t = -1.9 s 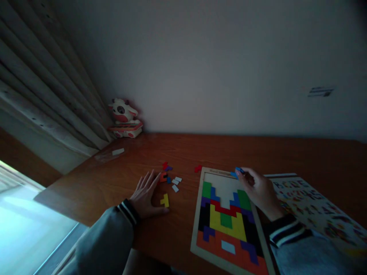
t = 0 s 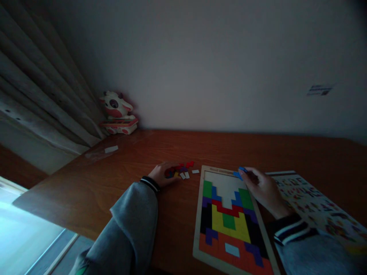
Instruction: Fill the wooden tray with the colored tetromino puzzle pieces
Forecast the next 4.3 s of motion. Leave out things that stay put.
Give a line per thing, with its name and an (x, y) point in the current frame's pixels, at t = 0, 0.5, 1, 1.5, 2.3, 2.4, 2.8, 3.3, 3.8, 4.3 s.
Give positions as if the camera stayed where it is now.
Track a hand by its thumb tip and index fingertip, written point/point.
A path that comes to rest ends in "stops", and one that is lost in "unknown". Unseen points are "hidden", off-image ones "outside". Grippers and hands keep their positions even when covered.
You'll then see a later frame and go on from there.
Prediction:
orange puzzle piece: hidden hidden (178, 166) (196, 164) (209, 173) (209, 173) (211, 175) (208, 174) stops
left hand: (179, 179)/(180, 166) (171, 173)/(173, 166) (180, 168)/(178, 161) (201, 165)/(201, 165) (208, 171)/(210, 168) (208, 171)/(210, 169) (201, 182)/(213, 181) (201, 186)/(211, 180) (187, 168)/(188, 163) (186, 168)/(187, 164)

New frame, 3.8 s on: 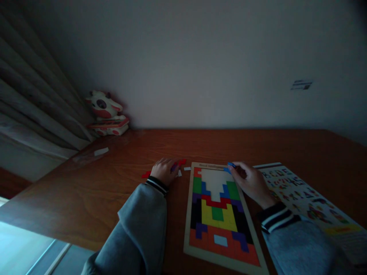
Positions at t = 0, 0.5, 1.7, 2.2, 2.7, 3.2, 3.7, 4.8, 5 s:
blue T-shaped puzzle piece: hidden hidden (160, 175) (158, 182) (159, 180) (159, 179) hidden (159, 176) (159, 175)
left hand: (179, 166)/(180, 162) (178, 167)/(179, 163) (169, 174)/(170, 167) (169, 183)/(172, 174) (172, 185)/(173, 173) (170, 178)/(171, 175) (166, 167)/(166, 169) (169, 174)/(168, 172) (173, 179)/(174, 174)

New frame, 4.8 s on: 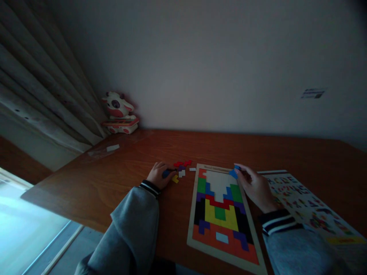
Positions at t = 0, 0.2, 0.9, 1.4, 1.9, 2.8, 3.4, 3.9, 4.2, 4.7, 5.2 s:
blue puzzle piece: (236, 169) (236, 169) (224, 175) (218, 192) (218, 195) (220, 197) (219, 197) stops
blue puzzle piece: (233, 174) (232, 174) (221, 180) (220, 185) (220, 187) (225, 177) (224, 174) (228, 170) stops
white zigzag puzzle piece: (182, 173) (182, 173) (182, 173) (182, 173) (182, 173) (182, 173) (182, 173) (182, 173) (183, 173) (187, 174) (192, 174)
left hand: (175, 173)/(174, 171) (178, 177)/(179, 173) (202, 178)/(203, 176) (208, 184)/(212, 183) (209, 185)/(214, 184) (214, 204)/(219, 201) (213, 197)/(218, 194) (183, 166)/(184, 163) (181, 171)/(184, 168) (184, 171)/(187, 168) (188, 166)/(188, 160)
right hand: (236, 172)/(235, 165) (237, 171)/(235, 165) (226, 176)/(223, 172) (219, 185)/(215, 184) (220, 185)/(216, 185) (230, 172)/(227, 167) (230, 172)/(230, 167) stops

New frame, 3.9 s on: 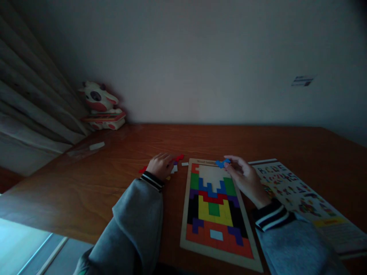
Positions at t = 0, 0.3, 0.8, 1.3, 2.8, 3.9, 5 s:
blue puzzle piece: (222, 163) (222, 163) (222, 163) (222, 164) (221, 164) (220, 165) (208, 173)
red zigzag puzzle piece: (179, 157) (179, 157) (179, 157) (182, 157) (182, 159) (185, 160) (208, 177)
white zigzag puzzle piece: (174, 169) (175, 169) (179, 171) (182, 172) stops
left hand: (175, 161)/(177, 159) (173, 167)/(176, 163) (176, 167)/(179, 163) (180, 161)/(181, 155) (184, 160)/(182, 161) (188, 162)/(187, 159) (207, 172)/(206, 167)
right hand: (226, 164)/(225, 158) (226, 164)/(225, 158) (226, 165)/(224, 159) (225, 165)/(224, 159) (225, 165)/(223, 159) (224, 166)/(222, 161) (214, 177)/(211, 178)

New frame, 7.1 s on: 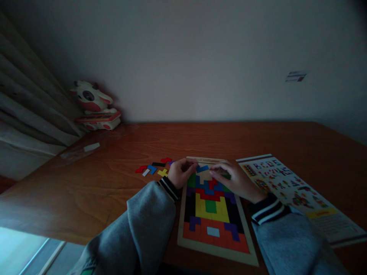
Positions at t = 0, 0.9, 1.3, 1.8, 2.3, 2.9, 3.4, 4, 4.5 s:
blue puzzle piece: (202, 169) (214, 166) (218, 162) (217, 161) (210, 175) (209, 179) (208, 179) (206, 180) (205, 182)
left hand: (199, 165)/(198, 164) (189, 175)/(195, 166) (180, 174)/(188, 161) (178, 164)/(183, 161) (197, 182)/(203, 177) (201, 192)/(207, 186) (202, 193)/(207, 187) (202, 193)/(207, 189) (203, 195)/(207, 191)
right hand: (212, 175)/(211, 172) (219, 167)/(217, 167) (222, 165)/(221, 165) (221, 164)/(218, 162) (213, 174)/(210, 170) (212, 173)/(210, 174) (212, 174)/(212, 175) (211, 178)/(213, 177) (217, 167)/(215, 167)

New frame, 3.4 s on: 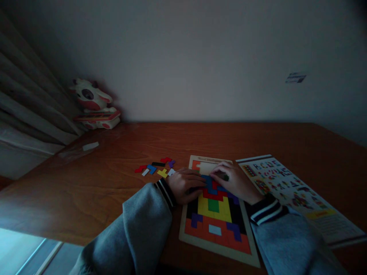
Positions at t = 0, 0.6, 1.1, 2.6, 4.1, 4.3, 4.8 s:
left hand: (202, 193)/(207, 187) (202, 193)/(207, 189) (204, 195)/(207, 191) (161, 178)/(156, 162) (161, 179)/(163, 172) (161, 178)/(163, 175) (162, 183)/(167, 181)
right hand: (212, 174)/(212, 175) (211, 178)/(213, 177) (217, 168)/(215, 167) (227, 164)/(227, 163) (226, 160)/(225, 159) (227, 156)/(226, 155) (228, 156)/(227, 155)

